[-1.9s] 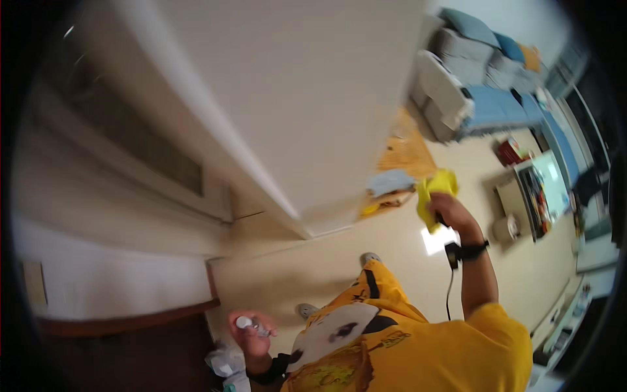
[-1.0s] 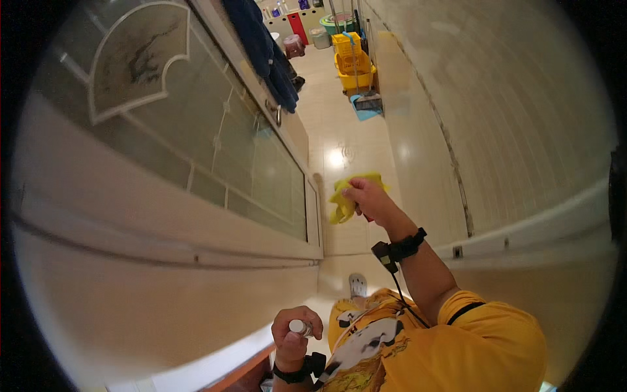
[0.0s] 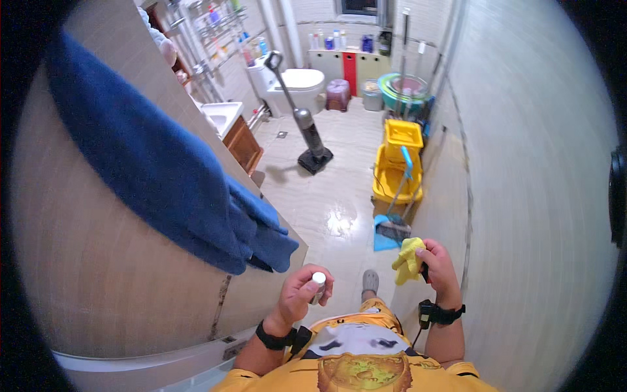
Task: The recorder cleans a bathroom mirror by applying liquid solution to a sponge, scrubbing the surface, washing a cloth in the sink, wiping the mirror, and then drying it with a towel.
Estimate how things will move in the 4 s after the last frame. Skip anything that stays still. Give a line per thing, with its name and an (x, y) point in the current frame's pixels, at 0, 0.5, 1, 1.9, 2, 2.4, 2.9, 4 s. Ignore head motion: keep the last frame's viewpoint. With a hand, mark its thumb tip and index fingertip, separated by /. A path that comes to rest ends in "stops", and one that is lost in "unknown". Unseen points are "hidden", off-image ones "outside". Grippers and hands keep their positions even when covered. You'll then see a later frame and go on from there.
yellow cloth: (409, 260) (309, 129) (234, 95) (192, 108) stops
small clear solution bottle: (316, 290) (281, 169) (239, 134) (188, 104) (186, 103) (178, 105) (172, 98) (178, 92)
small white bottle cap: (318, 278) (278, 155) (233, 129) (184, 94) (180, 86) (174, 61) (165, 63) (165, 63)
red and black sponge: (425, 272) (332, 125) (263, 103) (189, 89) (188, 85) (183, 58) (181, 61) (183, 75)
left hand: (315, 279)/(329, 278) (276, 159)/(288, 161) (226, 132)/(233, 138) (192, 100)/(183, 103) (191, 99)/(182, 102) (181, 101)/(177, 106) (174, 95)/(170, 100) (183, 89)/(177, 88)
right hand: (418, 250)/(412, 250) (314, 116)/(313, 121) (227, 84)/(228, 88) (186, 94)/(182, 94) (184, 91)/(180, 91) (178, 62)/(178, 58) (175, 67)/(174, 60) (181, 83)/(177, 82)

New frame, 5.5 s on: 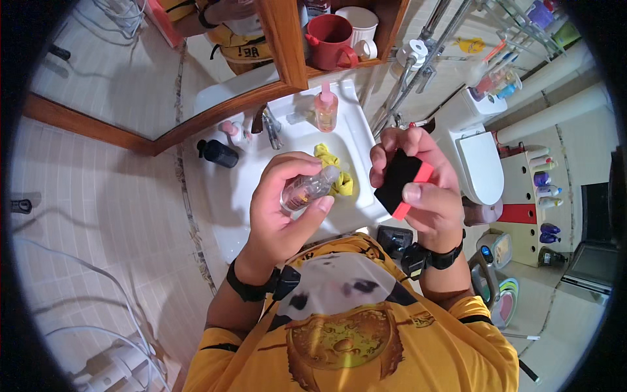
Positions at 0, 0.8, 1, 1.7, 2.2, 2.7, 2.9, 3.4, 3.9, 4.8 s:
small clear solution bottle: (309, 189) (327, 196) (333, 188) (339, 163) (336, 161) (343, 164) (346, 165) (319, 181) (238, 247) (243, 250)
red and black sponge: (403, 183) (362, 172) (356, 170) (356, 169) (356, 170) (359, 165) (361, 166) (361, 168) (318, 74) hidden
left hand: (327, 200)/(315, 163) (335, 206)/(326, 175) (337, 196)/(338, 161) (352, 175)/(344, 146) (354, 176)/(340, 145) (354, 172)/(343, 145) (357, 172)/(345, 144) (332, 191)/(309, 168) (251, 255)/(222, 246) (224, 258)/(231, 250)
right hand: (402, 192)/(406, 151) (387, 147)/(351, 133) (377, 145)/(340, 130) (369, 149)/(346, 139) (369, 148)/(347, 138) (371, 144)/(347, 134) (371, 143)/(348, 135) (374, 146)/(347, 139) (342, 57)/(304, 46) unknown

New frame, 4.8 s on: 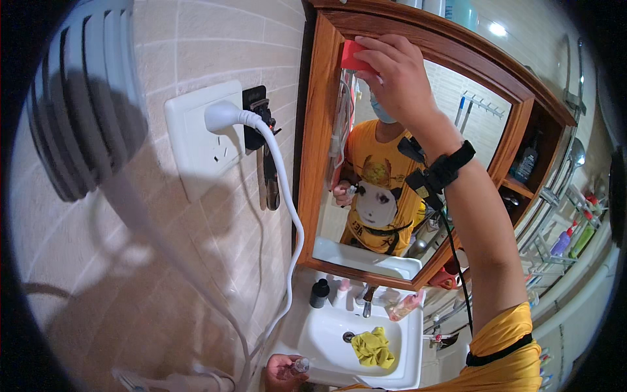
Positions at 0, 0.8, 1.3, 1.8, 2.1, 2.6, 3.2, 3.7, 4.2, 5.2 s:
small clear solution bottle: (300, 367) (304, 369) (300, 379) (297, 384) (298, 384) (301, 384) (305, 373) (318, 363) (309, 363) (305, 361)
red and black sponge: (356, 56) (336, 133) (323, 218) (317, 253) (318, 256) (369, 269) (399, 274) (459, 174) (489, 102) (365, 70)
left hand: (281, 363)/(285, 361) (305, 371)/(293, 360) (313, 386)/(289, 373) outside/(283, 378) outside/(284, 378) outside/(286, 376) (320, 377)/(293, 364) (319, 369)/(316, 357) (312, 360)/(309, 357) (297, 356)/(294, 351)
right hand: (367, 70)/(360, 53) (350, 157)/(347, 146) (328, 229)/(328, 224) (323, 266)/(318, 257) (325, 270)/(320, 262) (374, 281)/(371, 272) (403, 284)/(402, 277) (464, 190)/(463, 184) (494, 116)/(496, 108) (380, 83)/(375, 77)

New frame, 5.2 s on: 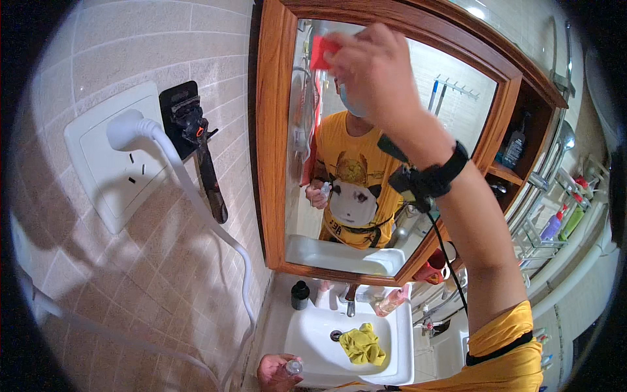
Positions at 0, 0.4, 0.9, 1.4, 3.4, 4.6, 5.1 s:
small clear solution bottle: (292, 368) (290, 376) (279, 385) (289, 378) (282, 382) (293, 370) (299, 379)
red and black sponge: (324, 53) (306, 202) (312, 263) (320, 222) (344, 270) (408, 139) (353, 268)
left hand: (283, 364)/(279, 359) (281, 374)/(278, 369) outside/(267, 378) (294, 386)/(278, 374) (287, 390)/(271, 374) (284, 368)/(285, 362) (310, 388)/(286, 369)
right hand: (342, 67)/(335, 60) (320, 220)/(315, 210) (320, 274)/(316, 268) (330, 239)/(323, 230) (351, 279)/(347, 271) (417, 151)/(417, 151) (360, 278)/(356, 271)

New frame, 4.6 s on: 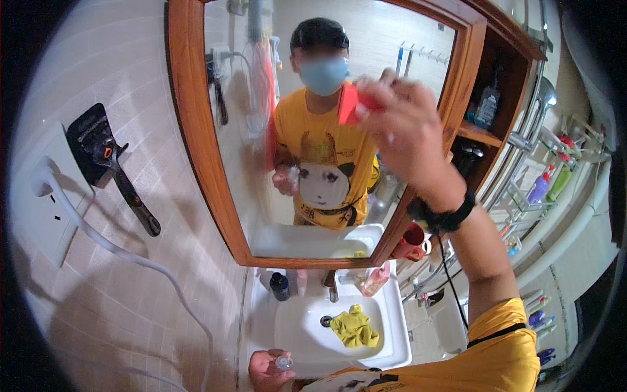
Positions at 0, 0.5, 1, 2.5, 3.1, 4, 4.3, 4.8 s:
small clear solution bottle: (283, 364) (286, 374) (281, 375) (347, 330) (356, 327) (336, 342) (280, 364) (259, 364)
red and black sponge: (355, 105) (325, 252) (346, 213) (367, 319) (366, 319) (366, 322) (441, 166) (443, 46)
left hand: (273, 363)/(274, 356) (298, 383)/(272, 365) (285, 382)/(272, 368) (356, 333)/(348, 317) (366, 329)/(356, 317) (345, 347)/(330, 335) (290, 372)/(273, 353) (266, 374)/(251, 355)
right hand: (367, 117)/(367, 117) (334, 261)/(328, 254) (353, 221)/(350, 217) (380, 313)/(363, 306) (379, 315)/(364, 308) (382, 314)/(361, 310) (438, 176)/(444, 156) (429, 41)/(451, 41)

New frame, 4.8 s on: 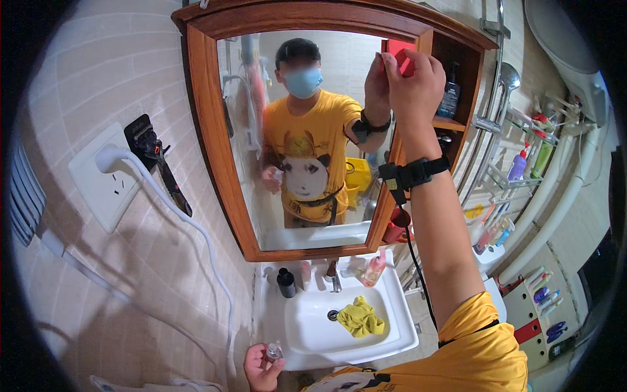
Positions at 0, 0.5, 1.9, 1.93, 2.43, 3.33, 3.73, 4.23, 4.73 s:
small clear solution bottle: (273, 353) (269, 356) (264, 358) (266, 357) (263, 357) (265, 360) (263, 360) (257, 361) (256, 359)
red and black sponge: (400, 57) (399, 53) (260, 72) (274, 74) (392, 72) (244, 97) (237, 122) (358, 112) (382, 145)
left hand: (280, 361)/(265, 345) (275, 361)/(261, 347) (272, 365)/(259, 351) (273, 364)/(260, 350) (268, 362)/(262, 355) (273, 365)/(258, 351) (270, 367)/(255, 351) (266, 368)/(255, 356) (262, 364)/(253, 351)
right hand: (387, 55)/(406, 51) (386, 51)/(401, 49) (252, 78)/(262, 69) (267, 80)/(277, 71) (382, 74)/(397, 71) (237, 103)/(246, 97) (229, 126)/(238, 121) (344, 114)/(360, 111) (371, 145)/(386, 141)

